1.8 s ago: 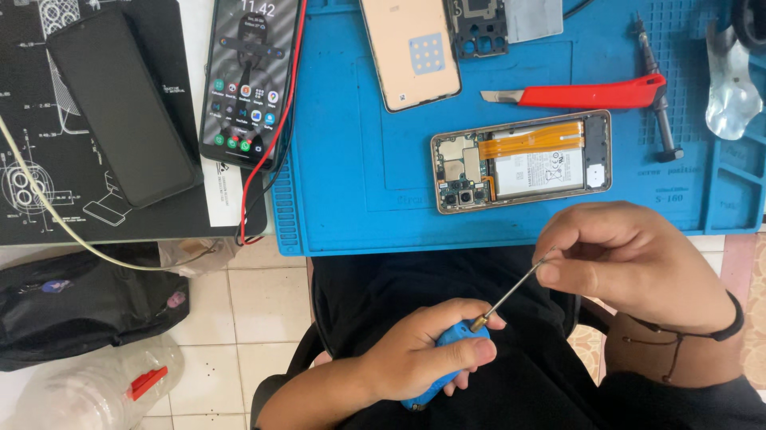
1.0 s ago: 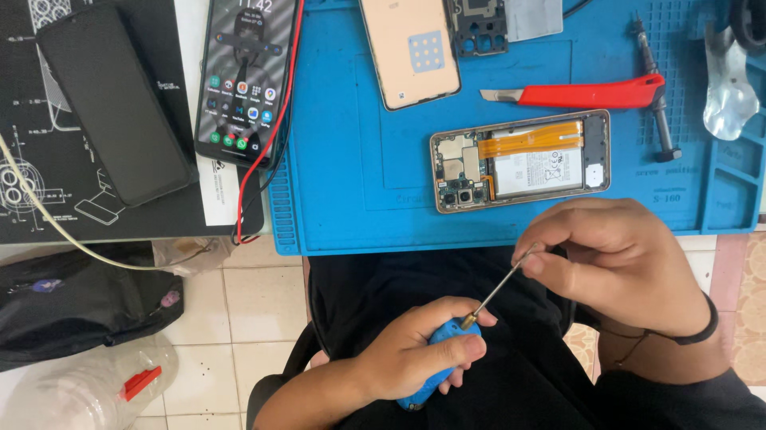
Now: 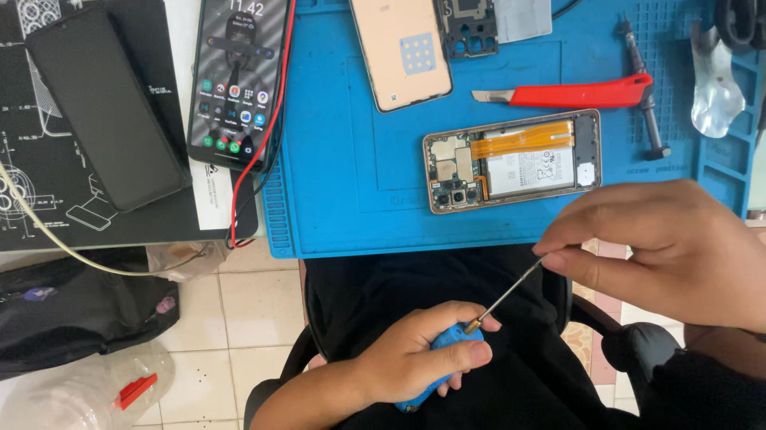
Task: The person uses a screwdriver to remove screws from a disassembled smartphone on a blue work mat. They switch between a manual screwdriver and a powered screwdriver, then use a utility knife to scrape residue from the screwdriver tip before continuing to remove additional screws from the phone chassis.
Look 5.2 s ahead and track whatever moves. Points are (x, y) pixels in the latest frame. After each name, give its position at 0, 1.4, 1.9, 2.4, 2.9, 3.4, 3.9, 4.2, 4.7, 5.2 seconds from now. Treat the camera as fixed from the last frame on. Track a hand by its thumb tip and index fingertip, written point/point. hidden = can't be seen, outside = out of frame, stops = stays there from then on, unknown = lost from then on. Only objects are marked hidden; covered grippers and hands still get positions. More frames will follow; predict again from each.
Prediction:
blue powered screwdriver with long metal shaft: (450, 339) (421, 311) (428, 329) (429, 328) (393, 314) (371, 311) (362, 308) (390, 296) (438, 257) (505, 280)
left hand: (479, 349)/(495, 327) (445, 306)/(456, 284) (450, 333)/(468, 313) (452, 332)/(470, 311) (403, 303)/(414, 274) (357, 281)/(365, 245) (345, 281)/(345, 240) (379, 269)/(372, 220) (388, 242)/(383, 195) (416, 241)/(403, 196)
right hand: (559, 269)/(553, 246) (456, 220)/(449, 208) (489, 254)/(476, 244) (510, 212)/(499, 214) (443, 197)/(429, 173) (529, 264)/(518, 230) (400, 238)/(386, 191) (475, 213)/(442, 183) (424, 271)/(415, 181) (513, 270)/(449, 198)

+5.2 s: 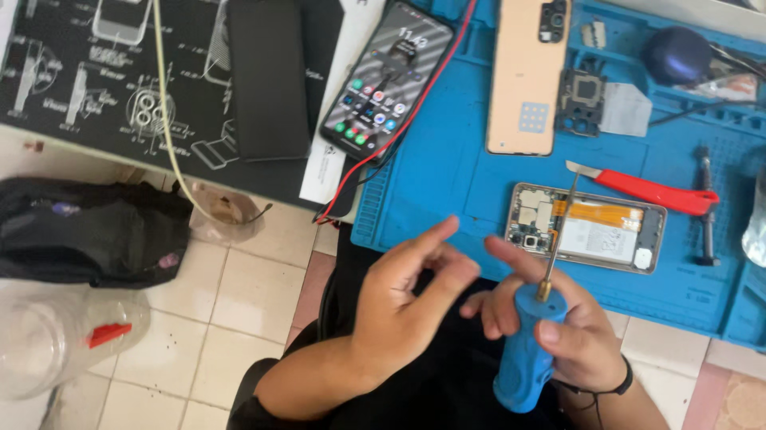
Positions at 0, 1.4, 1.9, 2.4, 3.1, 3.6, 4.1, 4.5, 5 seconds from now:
blue powered screwdriver with long metal shaft: (533, 331) (507, 358) (475, 372) (472, 375) (469, 376) (467, 376) (485, 378) (559, 342) (528, 378)
left hand: (463, 270)/(461, 227) (421, 303)/(433, 283) (432, 266)/(449, 267) (443, 264)/(460, 258) (440, 258)/(455, 256) (432, 261)/(446, 259) (364, 214)/(374, 233) (290, 268)/(287, 265) (231, 197)/(213, 199)
right hand: (547, 322)/(495, 243) (505, 337)/(478, 323) (459, 354)/(441, 340) (457, 350)/(442, 337) (451, 355)/(438, 342) (448, 351)/(436, 339) (475, 357)/(458, 345) (564, 324)/(537, 310) (523, 394)/(499, 337)

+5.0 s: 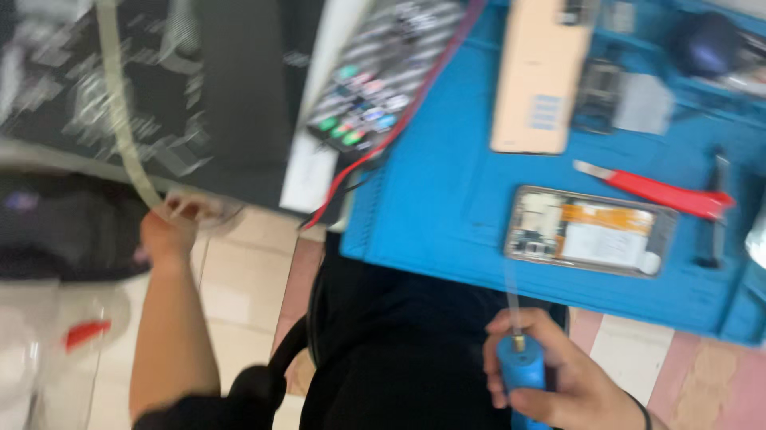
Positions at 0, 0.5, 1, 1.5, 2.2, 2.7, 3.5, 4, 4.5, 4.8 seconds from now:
blue powered screwdriver with long metal shaft: (523, 373) (577, 358) (663, 335) (663, 339) (665, 324) (658, 318) (648, 316) (648, 313) (656, 315) (655, 314)
left hand: (208, 187)/(188, 189) (217, 283)/(203, 292) (485, 295)/(496, 190) (487, 281)/(491, 177) (484, 280)/(478, 181) (489, 281)/(487, 184) (493, 280)/(502, 187) (497, 281)/(506, 187) (502, 279)/(511, 187) (504, 281)/(511, 187)
right hand: (519, 390)/(494, 332) (566, 388)/(553, 315) (652, 353)/(661, 297) (654, 360)/(660, 305) (659, 344)/(652, 289) (660, 337)/(653, 284) (649, 335)/(641, 284) (650, 331)/(642, 280) stops

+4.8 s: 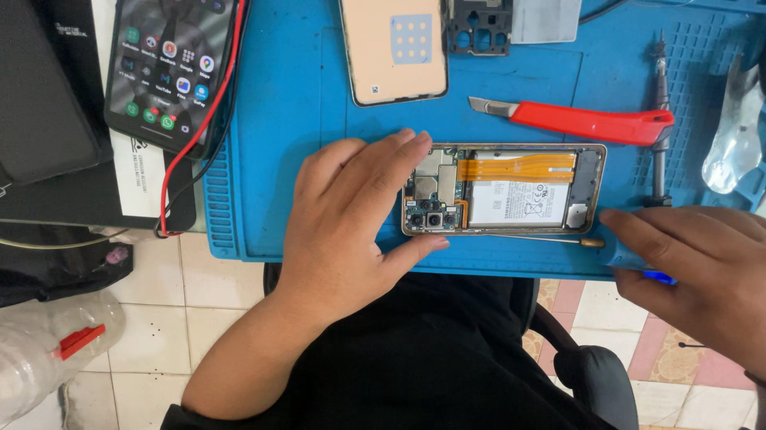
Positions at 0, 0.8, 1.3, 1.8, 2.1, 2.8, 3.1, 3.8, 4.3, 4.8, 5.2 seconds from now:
blue powered screwdriver with long metal shaft: (624, 251) (611, 255) (620, 253) (620, 251) (608, 256) (607, 263) (605, 287) (599, 288) (591, 285) (575, 289) (570, 290)
left hand: (443, 246)/(424, 141) (438, 244)/(426, 142) (438, 242)/(429, 141) (438, 242)/(429, 140) (432, 242)/(431, 141) (431, 241)/(435, 142) (428, 241)/(440, 140) (425, 237)/(429, 128) (426, 241)/(431, 131) stops
right hand: (625, 272)/(609, 213) (609, 272)/(598, 215) (620, 279)/(611, 214) (621, 277)/(612, 214) (607, 279)/(601, 217) (603, 285)/(601, 223) (587, 309)/(600, 246) (590, 304)/(597, 248) (581, 301)/(592, 244) (565, 308)/(577, 247) (559, 311)/(574, 250)

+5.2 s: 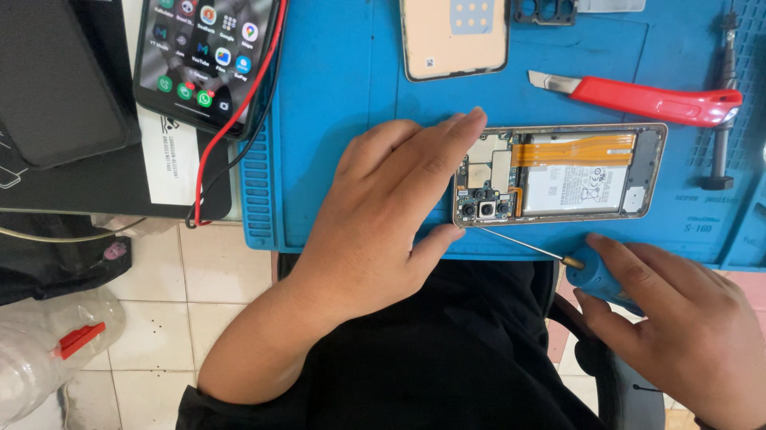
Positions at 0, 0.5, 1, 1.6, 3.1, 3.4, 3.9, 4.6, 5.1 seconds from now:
blue powered screwdriver with long metal shaft: (597, 278) (587, 277) (586, 277) (586, 274) (567, 289) (562, 339) (576, 339) (499, 304) (483, 336)
opened smartphone chassis with orange ribbon cable: (559, 174) (559, 174) (561, 174) (560, 174) (562, 172) (562, 172) (562, 172) (537, 175) (565, 169)
left hand: (463, 232)/(476, 116) (461, 233)/(476, 118) (461, 235)/(480, 120) (462, 232)/(488, 129) (152, 180)/(146, 200) (134, 187)/(126, 215) (355, 364)/(360, 315) (439, 228)/(435, 113) (449, 246)/(453, 116)
right hand: (584, 300)/(602, 237) (572, 303)/(589, 239) (567, 306)/(591, 242) (567, 304)/(590, 237) (530, 296)/(531, 289) (554, 356)/(547, 329) (581, 331)/(556, 278) (498, 320)/(481, 268) (476, 351)/(476, 303)

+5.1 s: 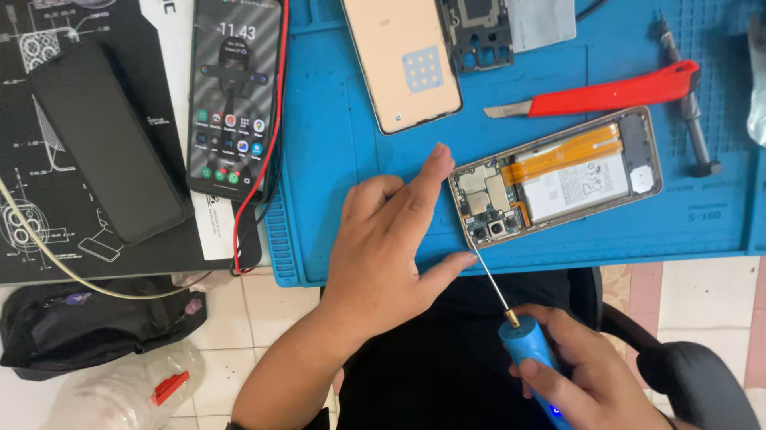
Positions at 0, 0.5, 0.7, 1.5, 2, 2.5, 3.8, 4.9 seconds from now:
blue powered screwdriver with long metal shaft: (531, 355) (528, 361) (522, 356) (511, 340) (508, 337) (500, 331) (594, 344) (626, 291)
opened smartphone chassis with orange ribbon cable: (555, 178) (558, 177) (557, 177) (559, 178) (559, 179) (561, 178) (550, 178) (486, 204)
left hand: (467, 264)/(440, 149) (466, 259)/(443, 149) (465, 258)/(434, 142) (470, 253)/(439, 144) (474, 249)/(440, 145) (479, 251)/(447, 150) (469, 343)/(458, 335) (459, 262)/(444, 159)
right hand: (525, 371)/(519, 320) (520, 378)/(514, 326) (515, 376)/(511, 323) (500, 350)/(500, 298) (496, 350)/(498, 300) (491, 340)/(490, 297) (568, 362)/(552, 331) (613, 260)/(591, 231)

